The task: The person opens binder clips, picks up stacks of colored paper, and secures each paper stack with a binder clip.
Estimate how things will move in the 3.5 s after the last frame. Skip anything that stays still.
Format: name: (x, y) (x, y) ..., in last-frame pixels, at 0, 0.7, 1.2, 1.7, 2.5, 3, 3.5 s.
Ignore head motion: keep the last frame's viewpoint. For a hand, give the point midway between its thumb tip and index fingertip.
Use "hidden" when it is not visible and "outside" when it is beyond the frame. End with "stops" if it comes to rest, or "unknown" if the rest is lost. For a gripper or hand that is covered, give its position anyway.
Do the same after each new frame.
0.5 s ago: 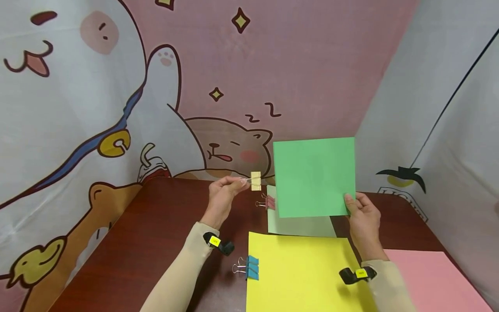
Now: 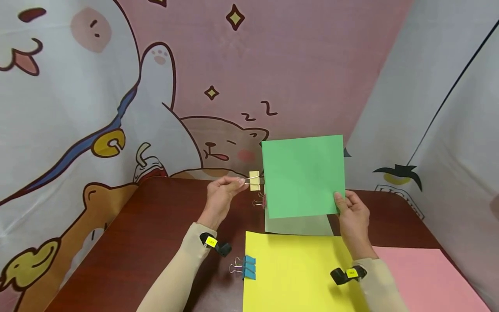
bright green paper stack: (304, 177) (295, 179) (296, 180) (304, 178) (334, 178) (354, 183) hidden
yellow binder clip: (254, 181) (259, 183) (260, 183) (267, 183) (298, 182) (318, 187) hidden
left hand: (249, 181) (253, 183) (255, 184) (262, 186) (293, 185) (314, 188) unknown
right hand: (342, 192) (333, 195) (333, 196) (342, 194) (373, 193) (393, 198) unknown

